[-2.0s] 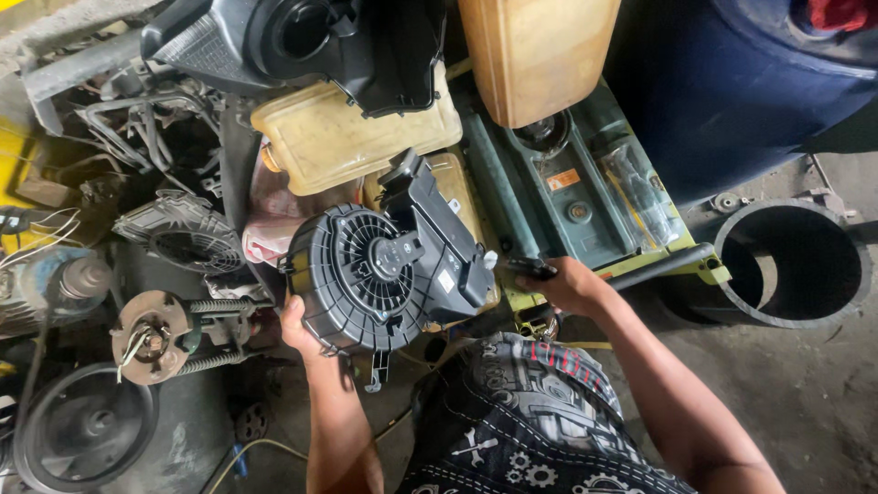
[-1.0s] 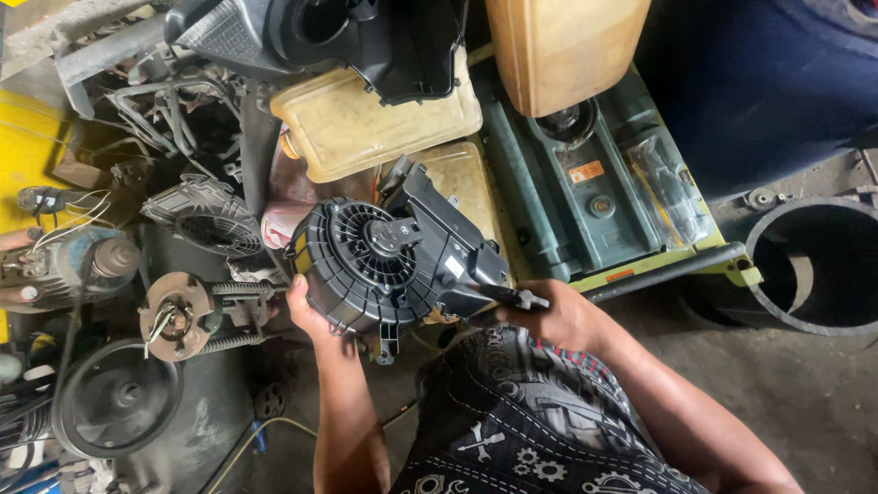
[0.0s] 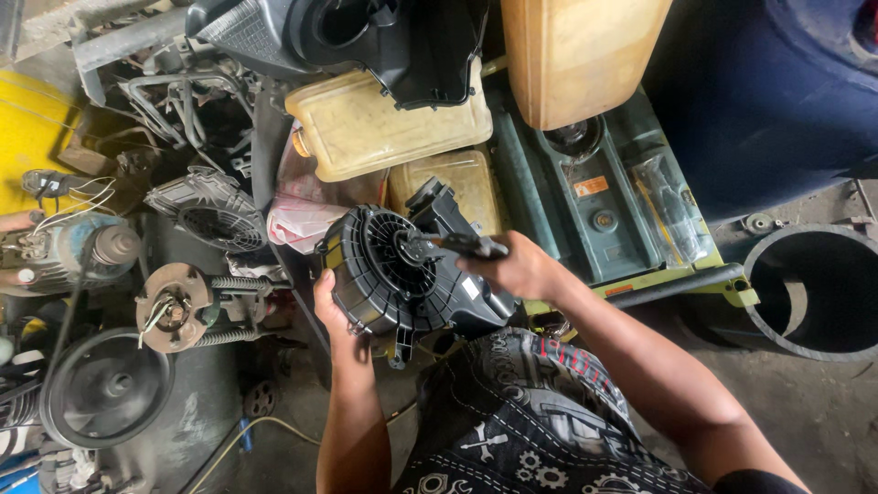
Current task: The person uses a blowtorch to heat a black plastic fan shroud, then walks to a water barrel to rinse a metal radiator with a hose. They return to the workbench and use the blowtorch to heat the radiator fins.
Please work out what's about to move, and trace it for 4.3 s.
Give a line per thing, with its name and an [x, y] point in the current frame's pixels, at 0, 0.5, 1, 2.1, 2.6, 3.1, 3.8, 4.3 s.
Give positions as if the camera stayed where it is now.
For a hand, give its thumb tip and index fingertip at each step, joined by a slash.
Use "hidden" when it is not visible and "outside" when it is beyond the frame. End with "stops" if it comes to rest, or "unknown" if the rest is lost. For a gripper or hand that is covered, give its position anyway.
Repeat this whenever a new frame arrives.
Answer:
black plastic blower fan housing: [412, 268] [412, 270] [409, 268] [382, 274] [402, 273] [407, 218] [418, 226] [476, 250]
black air blow gun with hose: [469, 246] [469, 240] [468, 265] [528, 312] [530, 249] [576, 249] [539, 281] [579, 287]
left hand: [326, 273]/[351, 255] [326, 277]/[350, 257] [325, 274]/[346, 253] [273, 254]/[288, 255] [314, 265]/[307, 251] [341, 292]/[329, 221] [357, 304]/[337, 234] [405, 338]/[394, 308]
right hand: [459, 265]/[478, 277] [457, 263]/[469, 273] [457, 294]/[469, 298] [525, 324]/[539, 328] [517, 260]/[526, 276] [558, 274]/[565, 275] [528, 304]/[534, 295] [564, 307]/[573, 310]

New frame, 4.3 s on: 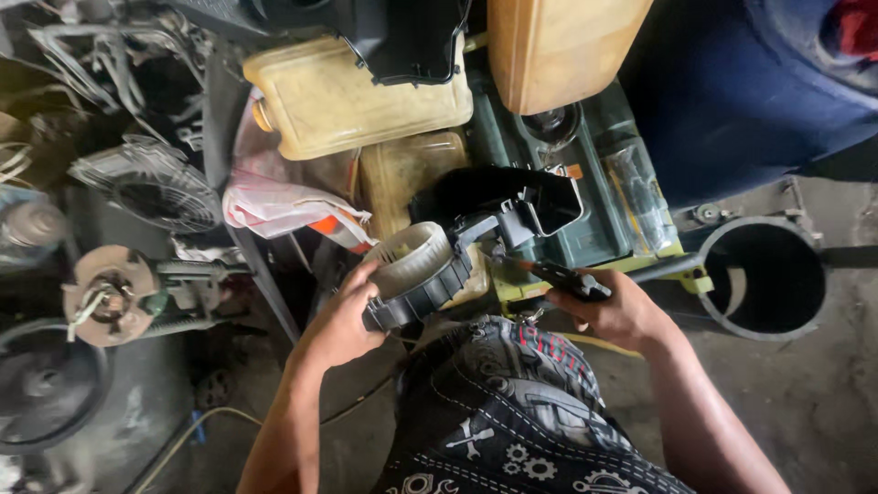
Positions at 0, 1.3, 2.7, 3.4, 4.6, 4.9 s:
black air blow gun with hose: [565, 280] [525, 274] [459, 235] [509, 183] [505, 198] [535, 186]
left hand: [385, 332]/[373, 300] [384, 316]/[382, 318] [383, 286]/[373, 279] [393, 294]/[375, 269] [427, 308]/[408, 270] [426, 310]/[408, 272]
right hand: [551, 301]/[557, 303] [517, 287]/[530, 299] [449, 246]/[462, 247] [495, 190]/[502, 203] [494, 207]/[505, 223] [520, 191]/[528, 206]

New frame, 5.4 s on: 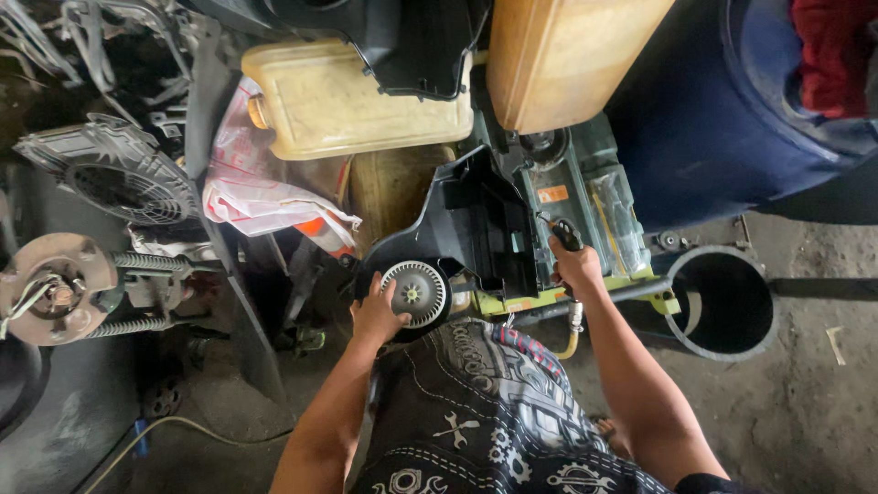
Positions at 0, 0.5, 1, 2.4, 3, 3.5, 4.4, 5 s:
black air blow gun with hose: [564, 235] [549, 280] [576, 274] [478, 270] [517, 255] [506, 247] [532, 223] [518, 259]
right hand: [549, 239]/[557, 262] [537, 289]/[551, 309] [562, 281]/[571, 299] [471, 282]/[479, 285] [506, 264]/[517, 278] [499, 258]/[508, 274] [522, 230]/[526, 240] [510, 272]/[505, 265]

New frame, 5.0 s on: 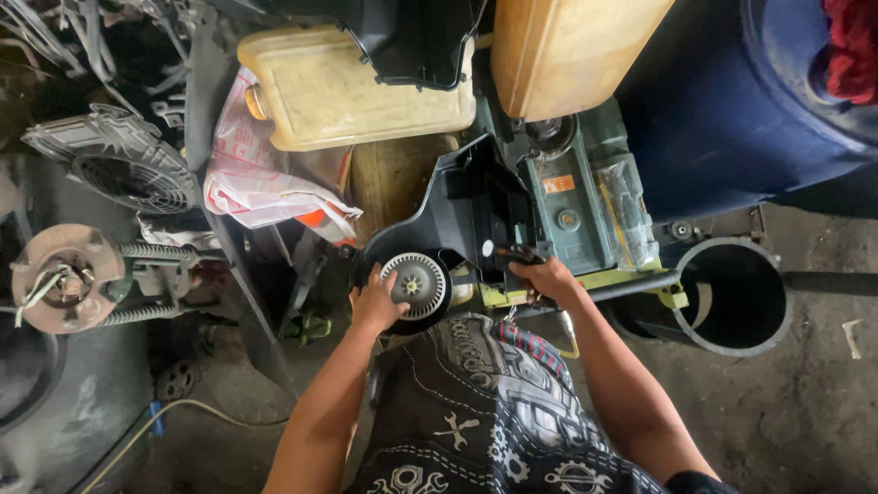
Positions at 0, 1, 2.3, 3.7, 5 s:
black air blow gun with hose: [520, 255] [540, 230] [460, 273] [496, 348] [511, 293]
left hand: [406, 310]/[393, 273] [447, 326]/[438, 279] [441, 322]/[434, 267] [438, 334]/[444, 312] [411, 338]/[408, 337]
right hand: [511, 268]/[507, 261] [528, 241]/[538, 255] [456, 286]/[472, 297] [483, 364]/[497, 382] [498, 302]/[507, 321]

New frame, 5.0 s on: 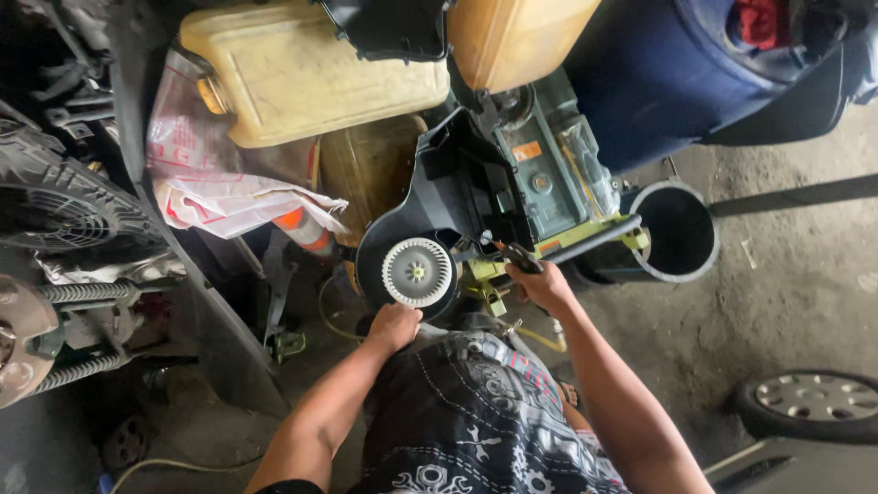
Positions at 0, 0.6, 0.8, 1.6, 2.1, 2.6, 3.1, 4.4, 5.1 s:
black plastic blower fan housing: [444, 222] [446, 229] [458, 231] [545, 181] [475, 221] [427, 229] [423, 232] [432, 236] [424, 231]
black air blow gun with hose: [517, 255] [511, 188] [555, 207] [616, 298] [593, 266] [495, 223] [506, 268] [510, 167] [528, 297]
left hand: [418, 324]/[413, 323] [426, 324]/[426, 322] [424, 334]/[425, 329] [456, 252]/[444, 254] [371, 283]/[376, 287] [320, 307]/[324, 302] [314, 315]/[320, 304] [315, 318]/[328, 310] [310, 301]/[321, 317]
right hand: [507, 267]/[517, 283] [500, 199]/[502, 210] [547, 215]/[550, 229] [611, 326]/[588, 305] [577, 285]/[567, 276] [492, 236]/[499, 245] [509, 282]/[502, 281] [504, 176]/[510, 191] [534, 321]/[524, 312]

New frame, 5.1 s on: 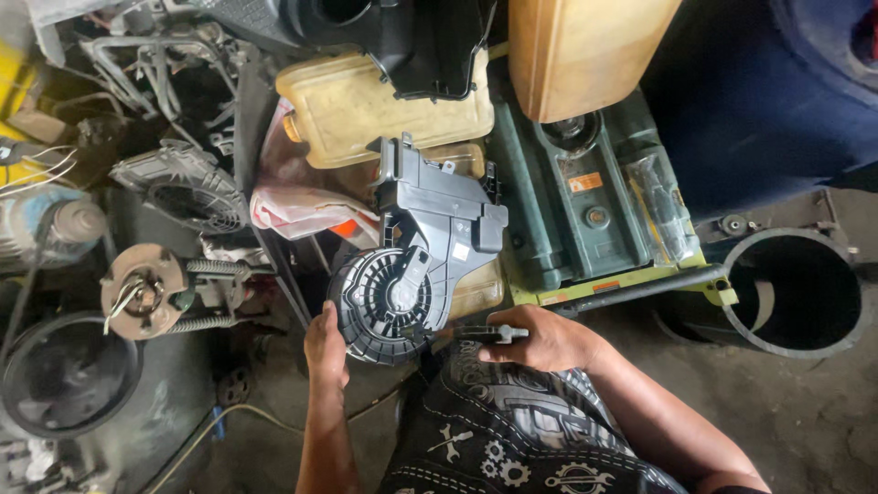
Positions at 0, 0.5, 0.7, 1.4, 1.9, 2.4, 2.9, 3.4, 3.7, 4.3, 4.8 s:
black plastic blower fan housing: [417, 255] [417, 249] [418, 243] [478, 224] [615, 177] [573, 188] [552, 178] [552, 178] [552, 178] [552, 178] hidden
black air blow gun with hose: [486, 333] [478, 344] [485, 349] [539, 355] [577, 358] [583, 350] [592, 168] [593, 181] [593, 181] [593, 181] hidden
left hand: [326, 301]/[341, 317] [333, 285]/[343, 304] [331, 270]/[338, 293] [430, 250]/[395, 265] [589, 209]/[544, 191] [514, 259]/[508, 251] [461, 302]/[488, 317] [421, 218]/[421, 207] [458, 255]/[455, 236] [645, 321]/[650, 304] outside
right hand: [480, 357]/[485, 347] [466, 367]/[481, 356] [475, 370]/[485, 355] [540, 381]/[551, 345] [592, 388]/[604, 353] [580, 360]/[579, 354] [634, 161]/[574, 168] [585, 256]/[562, 261] [619, 357]/[596, 358] [718, 386]/[732, 382] outside

